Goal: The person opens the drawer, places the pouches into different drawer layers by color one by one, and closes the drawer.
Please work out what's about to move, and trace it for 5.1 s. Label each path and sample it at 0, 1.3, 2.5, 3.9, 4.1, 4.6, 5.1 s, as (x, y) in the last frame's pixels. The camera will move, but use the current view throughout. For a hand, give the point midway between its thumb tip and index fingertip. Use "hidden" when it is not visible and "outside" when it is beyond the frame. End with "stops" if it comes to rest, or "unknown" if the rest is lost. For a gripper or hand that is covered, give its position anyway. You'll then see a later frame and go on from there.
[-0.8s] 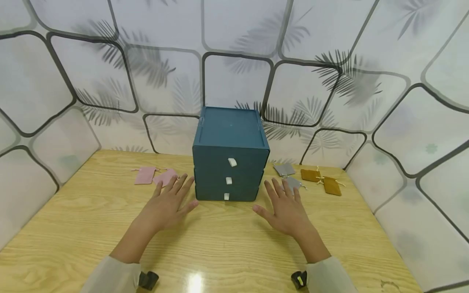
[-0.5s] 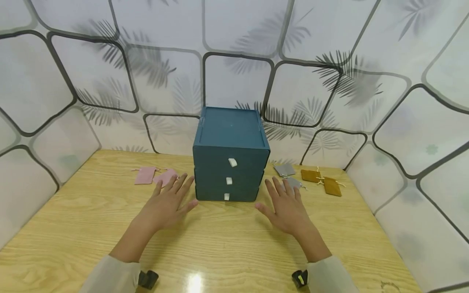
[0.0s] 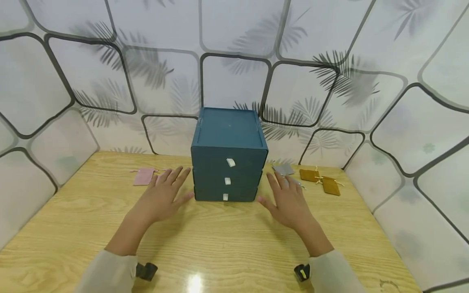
left hand: (192, 181) (194, 141) stops
right hand: (263, 186) (263, 155) (234, 166) (225, 162) stops

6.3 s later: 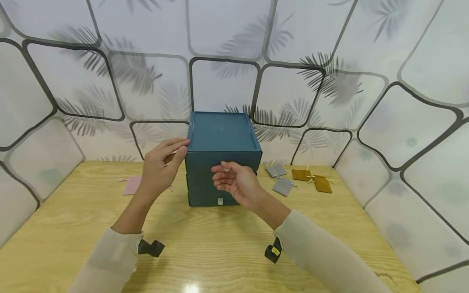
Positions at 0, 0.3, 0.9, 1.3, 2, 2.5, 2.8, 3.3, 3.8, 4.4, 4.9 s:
blue drawer with white pull tab: (223, 163) (223, 163) (224, 165) (224, 167) (225, 169) (225, 171) (225, 172) (225, 173) (225, 176) (225, 178) (226, 182)

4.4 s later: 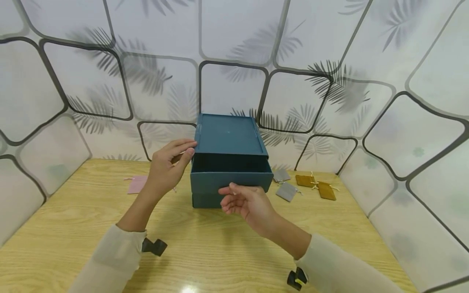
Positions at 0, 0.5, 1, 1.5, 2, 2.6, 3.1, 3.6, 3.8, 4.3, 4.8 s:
blue drawer with white pull tab: (232, 181) (232, 184) (232, 186) (232, 189) (232, 191) (232, 194) (233, 197) (233, 199) (233, 201) (233, 204) (233, 207)
right hand: (224, 187) (224, 191) (224, 194) (224, 197) (224, 200) (224, 203) (224, 207) (223, 211) (223, 213) (224, 216) (223, 219)

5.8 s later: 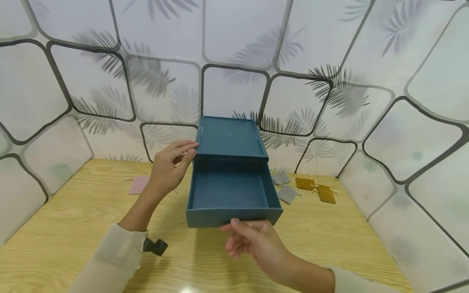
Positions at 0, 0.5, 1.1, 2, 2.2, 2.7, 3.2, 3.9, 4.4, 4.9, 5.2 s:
right hand: (225, 224) (229, 244) (255, 255) (301, 214) (313, 202) (318, 195) (304, 193) (290, 192) (281, 192) stops

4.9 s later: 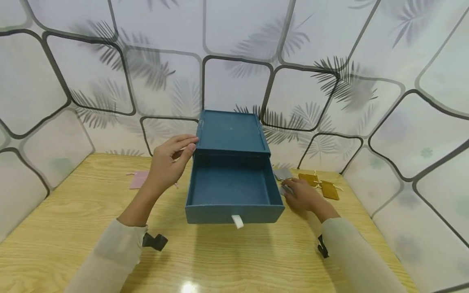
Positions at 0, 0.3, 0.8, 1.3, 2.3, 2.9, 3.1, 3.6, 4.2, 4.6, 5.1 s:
gray drawstring pouch: (287, 190) (285, 190) (285, 190) (289, 189) (292, 186) (297, 182) (296, 180) (289, 175) (285, 168) (283, 158) (265, 151)
right hand: (282, 189) (282, 189) (284, 189) (288, 189) (292, 185) (295, 181) (294, 179) (291, 175) (289, 169) (287, 159) (272, 156)

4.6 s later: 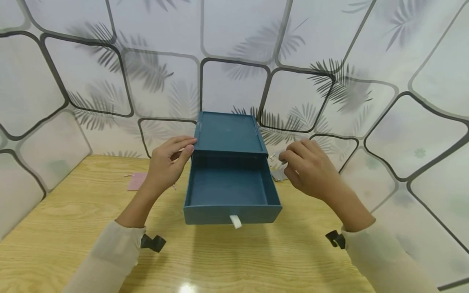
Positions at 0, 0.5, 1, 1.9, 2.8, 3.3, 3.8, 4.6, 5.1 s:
gray drawstring pouch: (280, 159) (262, 152) (232, 163) (212, 180) (206, 182) (205, 181) (211, 183) stops
right hand: (284, 160) (269, 156) (240, 169) (221, 184) (215, 191) (214, 191) (219, 179) (253, 160) (274, 158)

